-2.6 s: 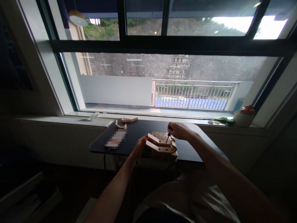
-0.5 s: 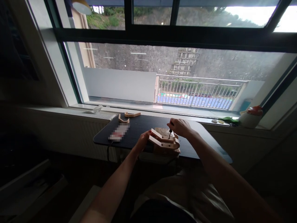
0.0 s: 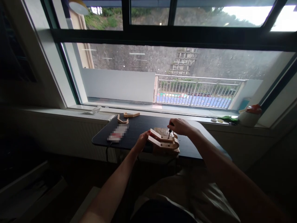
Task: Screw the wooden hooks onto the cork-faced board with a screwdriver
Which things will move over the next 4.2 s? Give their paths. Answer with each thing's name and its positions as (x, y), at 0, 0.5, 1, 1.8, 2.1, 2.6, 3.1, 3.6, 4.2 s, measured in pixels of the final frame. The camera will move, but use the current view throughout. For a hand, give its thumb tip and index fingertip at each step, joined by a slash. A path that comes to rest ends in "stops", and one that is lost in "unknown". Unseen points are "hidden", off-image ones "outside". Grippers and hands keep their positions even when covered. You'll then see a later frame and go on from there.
black-handled screwdriver: (170, 131) (171, 129) (172, 128) (192, 126) (181, 132) (180, 132) (182, 134) (184, 133) (182, 136)
cork-faced board with two hooks attached: (166, 142) (166, 141) (166, 142) (166, 141) (165, 140) (165, 140) (162, 132) (158, 135) (164, 134)
left hand: (150, 131)/(155, 136) (150, 131)/(156, 135) (150, 131)/(156, 135) (160, 156)/(161, 143) (163, 154)/(163, 140) (164, 153)/(164, 138) (162, 146)/(156, 131) (159, 141)/(157, 134) (156, 135)/(153, 131)
right hand: (169, 125)/(170, 126) (171, 126)/(171, 126) (171, 125)/(173, 124) (187, 126)/(185, 125) (175, 131)/(175, 135) (173, 132)/(174, 135) (175, 137)/(175, 133) (179, 132)/(175, 131) (181, 135)/(177, 132)

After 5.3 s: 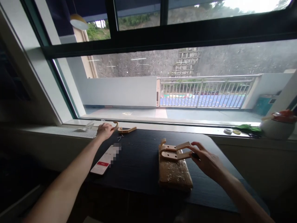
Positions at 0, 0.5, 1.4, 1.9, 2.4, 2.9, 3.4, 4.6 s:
black-handled screwdriver: (196, 157) (215, 155) (201, 170) (193, 161) (189, 163) (195, 165) (201, 166) (202, 160)
wooden hook: (113, 128) (198, 156) (177, 166) (173, 158) (162, 151) (176, 167) (176, 164) (180, 159)
left hand: (116, 130)/(115, 131) (192, 155)/(196, 154) (165, 169)/(164, 156) (162, 161)/(160, 152) (166, 146)/(170, 146) (178, 165)/(181, 172) (163, 167)/(164, 160) (164, 163)/(166, 156)
right hand: (193, 154)/(187, 147) (203, 153)/(199, 149) (193, 172)/(189, 163) (190, 164)/(186, 156) (185, 164)/(178, 150) (199, 172)/(189, 160) (192, 169)/(188, 161) (193, 163)/(190, 154)

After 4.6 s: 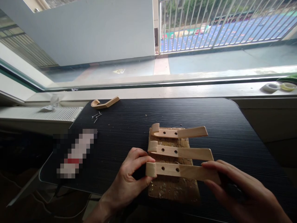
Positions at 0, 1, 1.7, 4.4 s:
black-handled screwdriver: (234, 189) (231, 198) (233, 203) outside
wooden hook: (181, 171) (180, 174) (181, 174) (186, 177)
left hand: (151, 174)/(155, 162) (152, 179)/(155, 168) (153, 178)/(155, 167) (164, 197)/(172, 187)
right hand: (209, 181)/(205, 166) (210, 187)/(204, 170) (209, 188)/(205, 164) (273, 206)/(262, 181)

